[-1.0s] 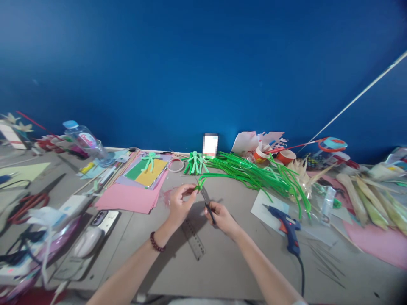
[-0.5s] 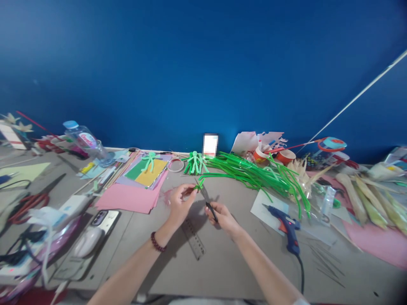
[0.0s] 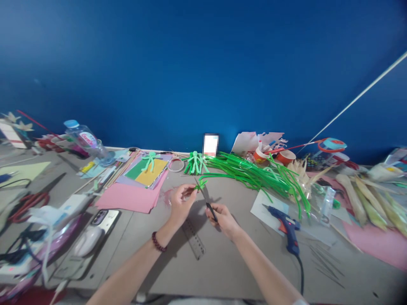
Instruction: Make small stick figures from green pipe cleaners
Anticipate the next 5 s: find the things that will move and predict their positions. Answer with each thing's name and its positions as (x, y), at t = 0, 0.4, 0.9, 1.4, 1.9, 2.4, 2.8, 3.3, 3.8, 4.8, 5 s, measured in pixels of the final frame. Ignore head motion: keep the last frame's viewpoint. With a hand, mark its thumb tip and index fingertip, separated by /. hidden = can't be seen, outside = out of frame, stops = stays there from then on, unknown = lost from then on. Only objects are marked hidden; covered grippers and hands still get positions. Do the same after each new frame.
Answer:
green pipe cleaner figure in progress: (198, 186) (200, 188) (202, 192) (196, 203) (192, 205) (191, 205) (190, 206) (194, 193) (194, 193) (193, 192) (196, 189)
black-handled scissors: (209, 204) (216, 198) (221, 196) (220, 201) (219, 205) stops
right hand: (205, 209)/(212, 216) (212, 198)/(215, 208) (219, 198)/(226, 211) (220, 206)/(225, 204) (204, 191)/(202, 192) (199, 192)/(195, 192) (203, 191)/(198, 192) (202, 188)/(200, 191) (201, 188)/(197, 190) (200, 186)/(197, 185) (202, 184)/(200, 183)

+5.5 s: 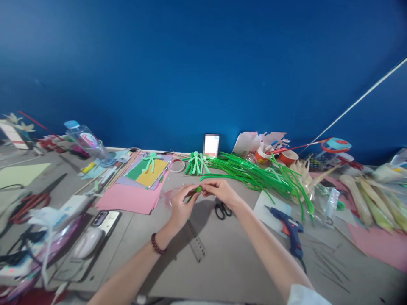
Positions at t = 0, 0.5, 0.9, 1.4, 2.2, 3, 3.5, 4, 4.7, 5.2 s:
green pipe cleaner figure in progress: (195, 193) (196, 193) (193, 196) (193, 196) (194, 196) (198, 202) (200, 203) (203, 206) (203, 205) (201, 207)
blue hot glue gun: (290, 227) (290, 227) (290, 227) (290, 227) (290, 227) (290, 227) (291, 229) (295, 230) (308, 229) (285, 217)
left hand: (200, 194)/(200, 188) (197, 195)/(197, 190) (196, 195)/(197, 192) (196, 195)/(197, 191) (196, 194)/(196, 191) (201, 201)/(202, 196) (202, 201)/(203, 198) (207, 206)/(208, 202) (206, 206)/(209, 202) (204, 200)/(202, 195)
right hand: (202, 188)/(199, 187) (201, 189)/(199, 188) (198, 191)/(198, 189) (198, 191)/(198, 190) (203, 191)/(204, 185) (296, 248)/(308, 258) (288, 240)/(296, 257) (290, 238)/(294, 243) (303, 243)/(315, 239) (278, 232)/(277, 227)

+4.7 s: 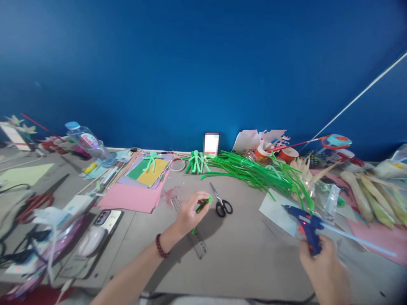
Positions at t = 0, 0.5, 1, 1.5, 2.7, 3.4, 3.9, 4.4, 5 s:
blue hot glue gun: (308, 225) (284, 213) (251, 201) (241, 207) (239, 209) (239, 209) stops
left hand: (207, 203)/(210, 200) (205, 198)/(202, 194) (205, 197)/(202, 192) (206, 198)/(205, 194) stops
right hand: (304, 240)/(315, 235) (278, 229)/(277, 224) (251, 210)/(244, 206) (236, 208)/(231, 211) (231, 209)/(231, 219) (231, 210)/(229, 224) (230, 211)/(230, 226) (229, 212)/(232, 230) (229, 214)/(230, 227)

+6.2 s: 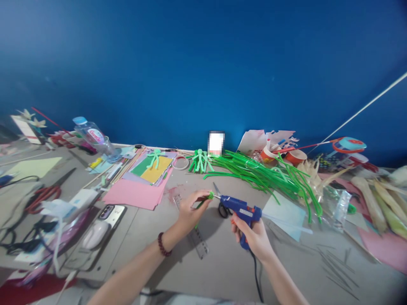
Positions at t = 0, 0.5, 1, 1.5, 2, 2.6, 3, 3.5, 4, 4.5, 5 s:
green pipe cleaner figure in progress: (207, 199) (205, 198) (205, 199) (206, 200) (210, 203) (211, 212) (211, 212) (211, 213) (213, 209) (214, 207) (204, 210)
blue hot glue gun: (244, 213) (263, 212) (276, 221) (285, 226) stops
left hand: (210, 200)/(210, 196) (206, 199)/(207, 194) (207, 198)/(206, 194) (209, 198)/(207, 194) (215, 204)/(212, 199) (217, 210)/(215, 204) (216, 211)/(213, 203) (217, 212)/(215, 203) (217, 209)/(216, 201) (217, 209)/(217, 199) (214, 202)/(212, 196)
right hand: (233, 215)/(233, 223) (266, 208)/(251, 217) unknown

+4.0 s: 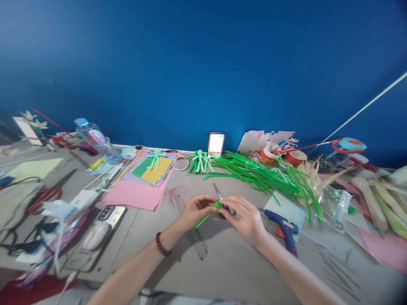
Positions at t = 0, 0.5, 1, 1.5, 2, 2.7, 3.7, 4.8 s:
green pipe cleaner figure in progress: (213, 209) (214, 207) (204, 210) (203, 209) (203, 210) (204, 207) (211, 210) (214, 203)
blue hot glue gun: (284, 227) (284, 227) (284, 227) (284, 227) (284, 227) (300, 232) (299, 228) (299, 228)
left hand: (217, 210)/(216, 202) (218, 210)/(217, 200) (214, 202)/(212, 196) (212, 200)/(210, 195) (212, 200)/(210, 195) (212, 200)/(211, 195) (216, 206)/(211, 197) (217, 205)/(218, 207)
right hand: (224, 210)/(219, 204) (223, 210)/(217, 205) (240, 212)/(241, 214) (288, 233)/(293, 236) (283, 238)/(294, 238) (297, 244)/(309, 244) (221, 203)/(216, 198) (219, 202)/(217, 199)

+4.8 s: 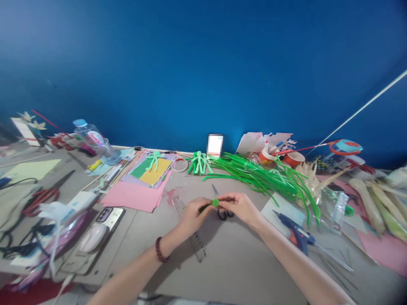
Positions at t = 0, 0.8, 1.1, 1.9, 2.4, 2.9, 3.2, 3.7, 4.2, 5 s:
green pipe cleaner figure in progress: (212, 205) (218, 192) (219, 182) (216, 186) (217, 184) (218, 186) (219, 187) (210, 197) (210, 196) (216, 191)
left hand: (215, 207)/(217, 209) (216, 194)/(216, 195) (217, 186)/(216, 186) (216, 188)/(217, 185) (219, 188)/(218, 183) (221, 189)/(220, 187) (219, 187)/(220, 187) (220, 189)/(219, 194) (221, 189)/(220, 195) (221, 190)/(218, 197)
right hand: (218, 203)/(216, 201) (221, 193)/(220, 190) (221, 185)/(221, 181) (221, 187)/(218, 181) (222, 186)/(219, 180) (222, 189)/(220, 185) (222, 187)/(220, 186) (224, 186)/(218, 181) (221, 190)/(217, 185) (220, 190)/(216, 186)

